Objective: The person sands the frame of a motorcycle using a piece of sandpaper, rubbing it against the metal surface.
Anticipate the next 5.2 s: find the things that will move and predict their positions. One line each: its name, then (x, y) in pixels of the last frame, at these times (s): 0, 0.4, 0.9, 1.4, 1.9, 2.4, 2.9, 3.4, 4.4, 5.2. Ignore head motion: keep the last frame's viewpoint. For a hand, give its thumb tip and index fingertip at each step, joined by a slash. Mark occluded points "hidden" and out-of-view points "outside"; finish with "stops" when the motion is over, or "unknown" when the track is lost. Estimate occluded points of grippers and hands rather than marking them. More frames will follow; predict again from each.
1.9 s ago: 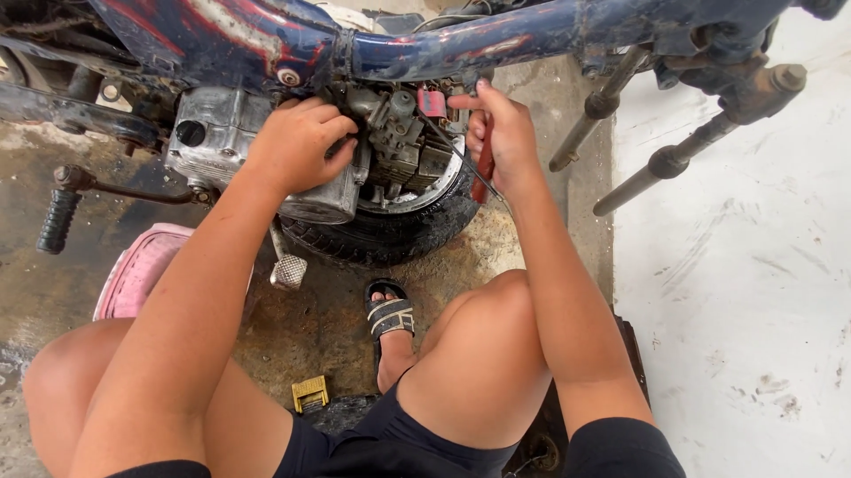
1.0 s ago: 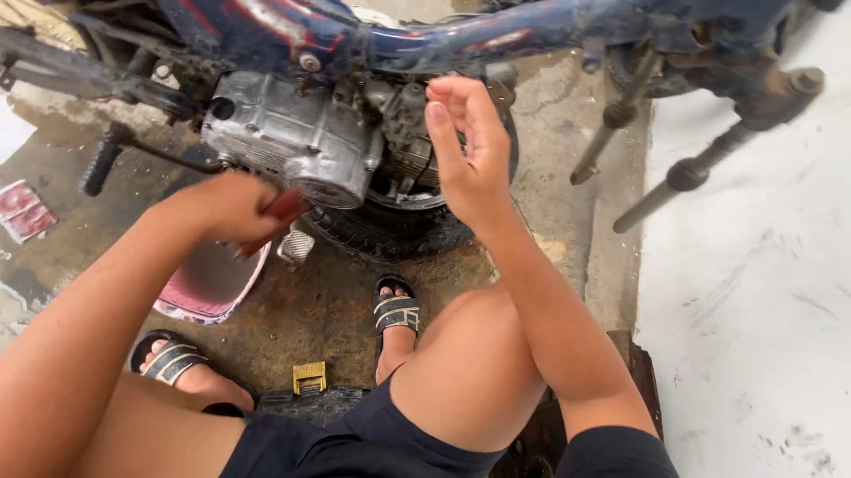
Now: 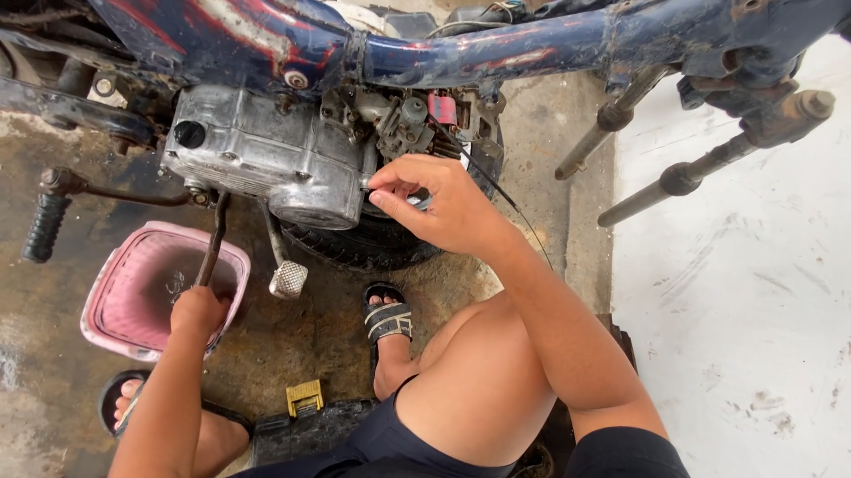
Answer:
folded red sandpaper: (191, 309) (203, 297) (171, 273) (129, 278) (145, 235) (65, 108) (122, 19) (109, 25) (106, 14) (124, 31)
left hand: (228, 303)/(211, 309) (185, 327)/(187, 310) (159, 292)/(163, 262) (119, 283)/(107, 256) (101, 242)/(110, 227) outside (69, 152)/(26, 112) outside outside outside
right hand: (378, 194)/(370, 193) (345, 215)/(340, 211) (177, 338)/(120, 233) (130, 269)/(106, 260) (147, 255)/(121, 232) (136, 147)/(73, 116) (154, 107)/(121, 51) (164, 101)/(108, 32) (158, 96)/(87, 30) (178, 94)/(108, 30)

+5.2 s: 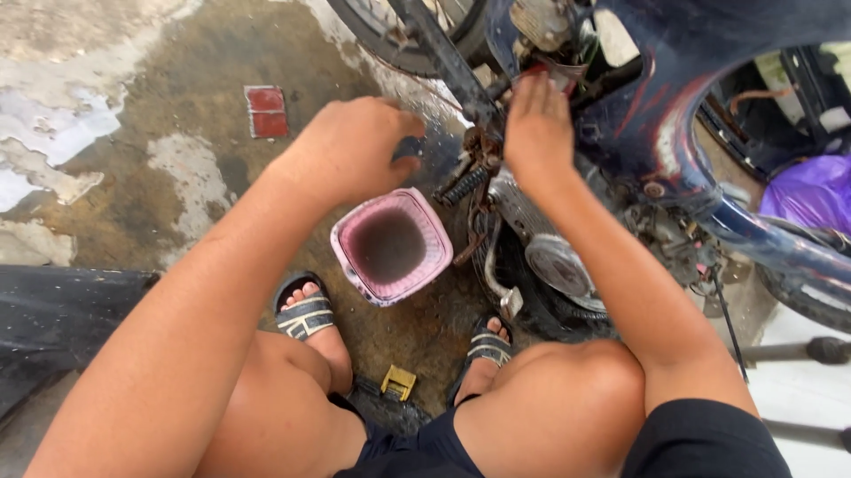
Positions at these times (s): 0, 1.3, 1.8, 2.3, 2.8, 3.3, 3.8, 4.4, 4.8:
folded red sandpaper: (548, 76) (545, 71) (542, 66) (540, 60) (547, 69) (554, 78) (557, 69) stops
left hand: (411, 163)/(417, 130) (407, 172)/(410, 145) (377, 234)/(364, 235) (460, 54)/(462, 74) (562, 49)/(546, 66) (441, 68)/(448, 71) (405, 73)/(409, 78) (404, 81)/(413, 72) (410, 82)/(417, 71)
right hand: (540, 128)/(537, 69) (530, 118)/(530, 60) (524, 110)/(543, 73) (504, 99)/(526, 63) (492, 112)/(505, 70) (537, 123)/(536, 64) (552, 130)/(543, 70) (546, 128)/(539, 65) (549, 129)/(540, 63)

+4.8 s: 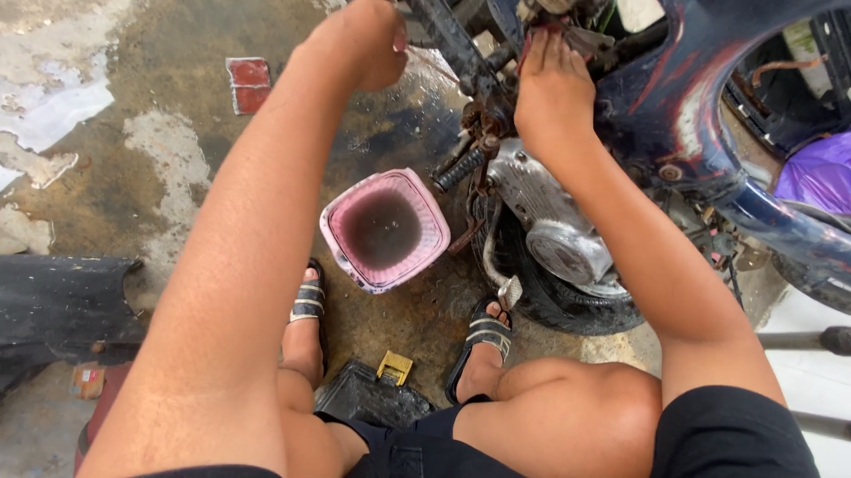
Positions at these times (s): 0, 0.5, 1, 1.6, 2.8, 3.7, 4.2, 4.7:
folded red sandpaper: (552, 40) (443, 243) (452, 244) (466, 246) (543, 135) (558, 60) (565, 56) (556, 68)
left hand: (393, 62)/(401, 49) (333, 83)/(344, 75) (282, 71)/(293, 54) (318, 46)/(327, 35) (326, 52)/(337, 40) (337, 52)/(335, 52) (341, 60)/(340, 54) (371, 102)/(369, 93)
right hand: (544, 114)/(535, 40) (440, 277)/(425, 251) (376, 255)/(374, 248) (465, 293)/(443, 270) (550, 188)/(507, 127) (511, 114)/(558, 61) (465, 136)/(565, 58) (476, 133)/(568, 93)

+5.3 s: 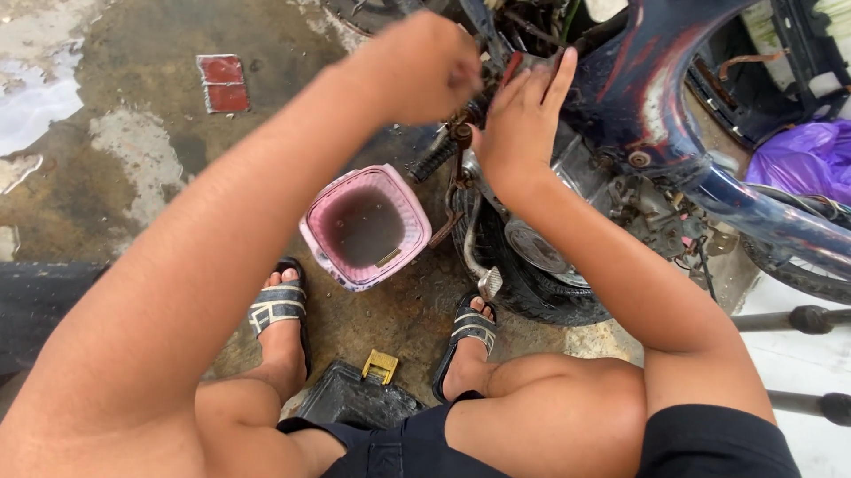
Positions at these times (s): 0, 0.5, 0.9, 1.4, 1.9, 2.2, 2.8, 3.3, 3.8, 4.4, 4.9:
folded red sandpaper: (525, 68) (534, 59) (538, 83) (544, 59) (527, 56) (529, 64) (535, 51) (535, 61) (525, 55) (526, 60) (523, 63)
left hand: (454, 85)/(442, 97) (580, 103)/(549, 66) (606, 143)/(548, 69) (600, 103)/(557, 50) (577, 119)/(555, 59) (579, 111)/(558, 63) (590, 108)/(554, 55) (590, 114)/(552, 62) (596, 111)/(549, 52) (586, 99)/(552, 53) (579, 100)/(551, 63)
right hand: (471, 133)/(518, 79) (483, 159)/(487, 106) (723, 36)/(697, 78) (696, 41)/(679, 110) (698, 39)/(669, 104) (690, 52)/(673, 105) (698, 46)/(688, 110) (709, 48)/(698, 110) stops

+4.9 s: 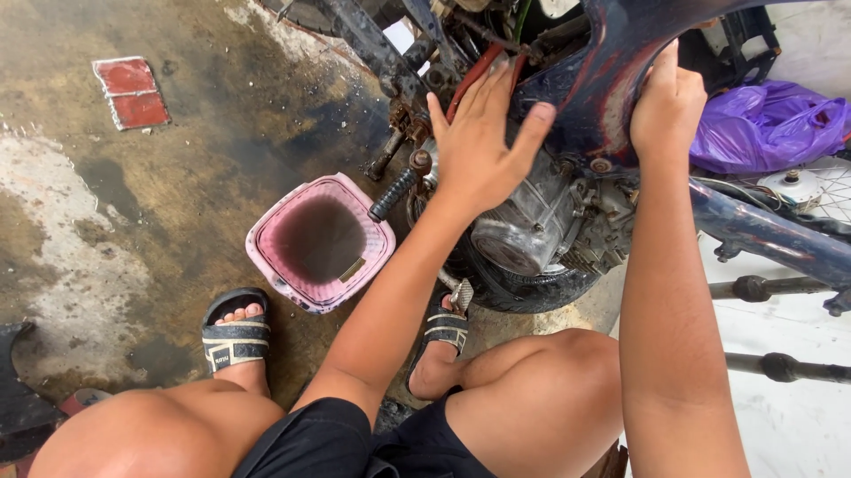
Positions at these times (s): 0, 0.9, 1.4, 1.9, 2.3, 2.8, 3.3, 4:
folded red sandpaper: (484, 70) (490, 76) (495, 80) (469, 52) (466, 54) (474, 74) (473, 63) (490, 69)
left hand: (547, 116)/(513, 66) (533, 115)/(514, 69) (541, 117)/(521, 66) (554, 123)/(504, 49) (549, 118)/(501, 46) (559, 126)/(505, 70) (552, 111)/(510, 67) (558, 118)/(516, 69)

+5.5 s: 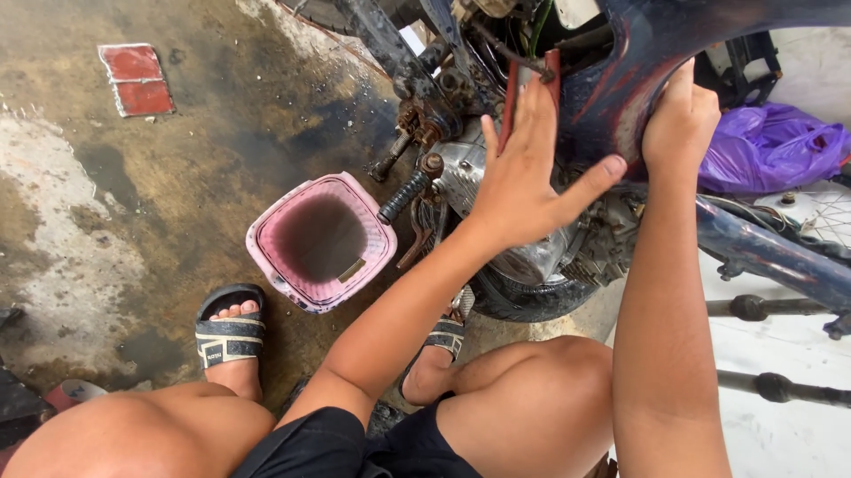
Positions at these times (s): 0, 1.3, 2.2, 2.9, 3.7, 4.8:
folded red sandpaper: (529, 85) (526, 92) (503, 69) (498, 78) (506, 68) (489, 79)
left hand: (608, 152)/(545, 63) (627, 171)/(536, 85) (591, 139)/(525, 59) (579, 148)/(519, 66) (589, 154)/(521, 63) (580, 137)/(511, 74)

